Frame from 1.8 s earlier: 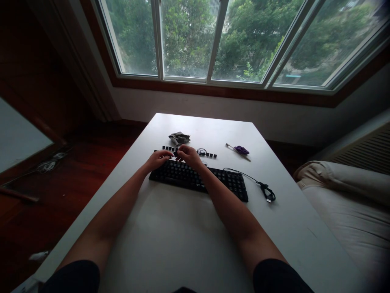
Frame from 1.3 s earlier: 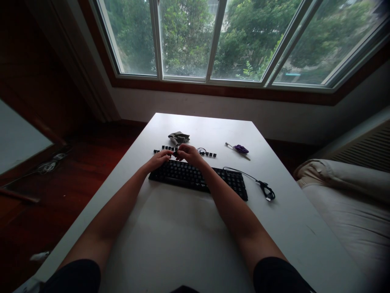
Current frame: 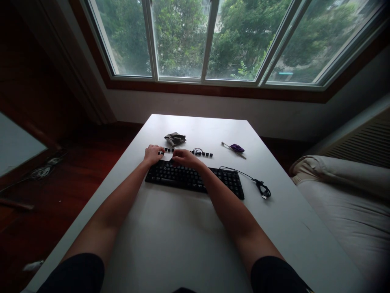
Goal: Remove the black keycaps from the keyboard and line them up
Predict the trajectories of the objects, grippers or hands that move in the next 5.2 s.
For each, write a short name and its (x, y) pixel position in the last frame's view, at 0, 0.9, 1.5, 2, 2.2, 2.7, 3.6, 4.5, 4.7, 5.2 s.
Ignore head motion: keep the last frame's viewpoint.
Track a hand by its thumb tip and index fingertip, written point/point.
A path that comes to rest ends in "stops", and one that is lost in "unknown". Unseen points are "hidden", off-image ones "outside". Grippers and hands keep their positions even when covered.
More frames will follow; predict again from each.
black keycap: hidden hidden hidden hidden hidden (166, 163) (168, 158) (166, 153) hidden hidden
left hand: (163, 155)/(164, 153) (162, 154)/(166, 152) (162, 155)/(167, 154) (164, 160)/(167, 161) (164, 162)/(167, 162) (165, 164)/(170, 162) (168, 152)/(170, 159) (167, 156)/(169, 154) stops
right hand: (173, 160)/(174, 160) (175, 154)/(174, 152) (172, 151)/(173, 152) (167, 160)/(168, 160) (170, 161)/(170, 161) (175, 158)/(177, 157) (177, 150)/(180, 151) (178, 152)/(180, 152) (178, 153)/(180, 152) (177, 150)/(179, 148)

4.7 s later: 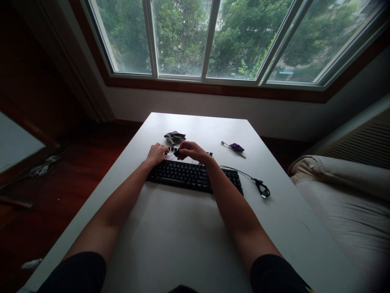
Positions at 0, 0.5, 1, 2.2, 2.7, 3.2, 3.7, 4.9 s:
left hand: (167, 154)/(169, 153) (165, 153)/(168, 152) (167, 162)/(171, 162) (168, 162)/(171, 163) (172, 158)/(177, 157) (171, 154)/(176, 155) (169, 155)/(172, 153) (169, 155)/(174, 153)
right hand: (178, 152)/(180, 151) (177, 149)/(179, 147) (175, 147)/(176, 150) (179, 159)/(174, 159) (180, 153)/(176, 151) (182, 152)/(178, 151) (182, 154)/(177, 153) (181, 152)/(180, 150)

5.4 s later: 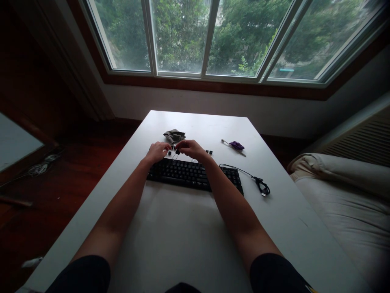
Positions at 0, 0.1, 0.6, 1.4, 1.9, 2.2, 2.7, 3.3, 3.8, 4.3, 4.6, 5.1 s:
left hand: (167, 151)/(172, 150) (168, 153)/(173, 152) (169, 159)/(172, 160) (170, 159)/(175, 159) (176, 155)/(179, 157) (177, 155)/(177, 159) (176, 155)/(177, 160) (174, 152)/(177, 148) (175, 153)/(177, 154) (173, 151)/(175, 151) (175, 157)/(177, 157) (175, 162)/(179, 163)
right hand: (180, 151)/(175, 148) (178, 150)/(175, 148) (173, 155)/(172, 154) (184, 157)/(179, 155) (184, 152)/(181, 150) (184, 152)/(180, 150) (184, 157)/(181, 155) (186, 152)/(182, 150) (187, 155)/(183, 154) (187, 152)/(184, 147) (184, 150)/(181, 144) (182, 150)/(177, 145)

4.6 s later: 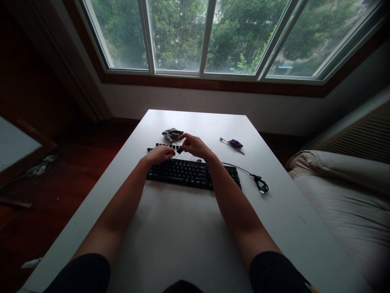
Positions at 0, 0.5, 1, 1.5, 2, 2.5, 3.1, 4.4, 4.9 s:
left hand: (173, 156)/(176, 156) (174, 161)/(177, 161) (172, 164)/(175, 163) (173, 165)/(175, 164) (177, 158)/(181, 158) (179, 157)/(181, 158) (174, 152)/(179, 148) (173, 152)/(176, 150) (175, 162)/(178, 161)
right hand: (182, 148)/(179, 142) (180, 148)/(175, 143) (177, 154)/(170, 149) (186, 161)/(179, 162) (184, 152)/(182, 151) (184, 150)/(182, 150) (186, 155)/(183, 154) (186, 150)/(182, 148) (182, 152)/(182, 150)

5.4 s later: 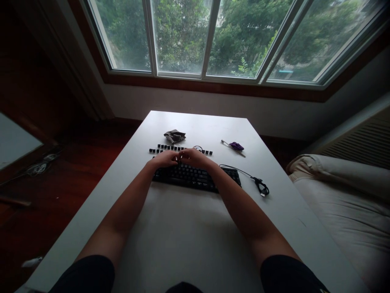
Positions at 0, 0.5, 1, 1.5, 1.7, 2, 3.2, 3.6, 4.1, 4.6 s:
black wire keycap puller: (182, 157) (191, 160) (193, 159) (194, 158) (194, 158) (195, 159) (194, 161) (194, 160) (193, 154) (192, 155)
black keycap: hidden (179, 161) (187, 160) (187, 161) (187, 160) (185, 157) (182, 154) (183, 154) hidden hidden
left hand: (176, 164)/(177, 163) (177, 164)/(180, 162) (184, 160)/(189, 162) (185, 163)/(189, 163) (185, 162)/(190, 164) (184, 156)/(188, 160) (184, 157)/(186, 154) (184, 156)/(187, 154) (183, 160)/(187, 160) (182, 162)/(185, 162)
right hand: (183, 160)/(179, 161) (193, 162)/(190, 160) (196, 160)/(193, 157) (199, 158)/(196, 156) (199, 158)/(196, 156) (199, 158)/(197, 156) (198, 159)/(195, 158) (197, 159)/(195, 158) (196, 154)/(196, 152) (194, 153)/(193, 148)

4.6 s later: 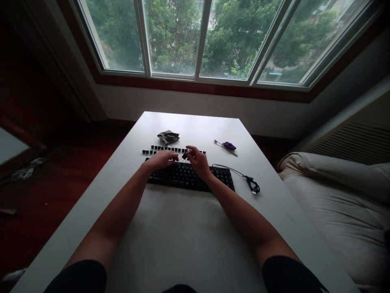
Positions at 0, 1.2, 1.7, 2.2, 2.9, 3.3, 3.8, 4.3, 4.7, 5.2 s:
black wire keycap puller: (185, 155) (183, 160) (186, 161) (189, 155) (192, 155) (193, 153) stops
left hand: (175, 162)/(179, 162) (175, 166)/(177, 167) (179, 167)/(181, 166) (184, 159)/(185, 164) (179, 160)/(184, 160) (177, 166)/(180, 165) (178, 165)/(181, 165) (180, 161)/(183, 158) (180, 160)/(184, 158) (181, 157)/(185, 155)
right hand: (187, 153)/(186, 148) (182, 161)/(181, 163) (188, 160)/(188, 160) (192, 153)/(193, 154) (194, 154)/(195, 154) (196, 151)/(197, 152) (196, 152)/(197, 152) (195, 152)/(197, 153) (196, 151)/(197, 153) (198, 150)/(199, 151)

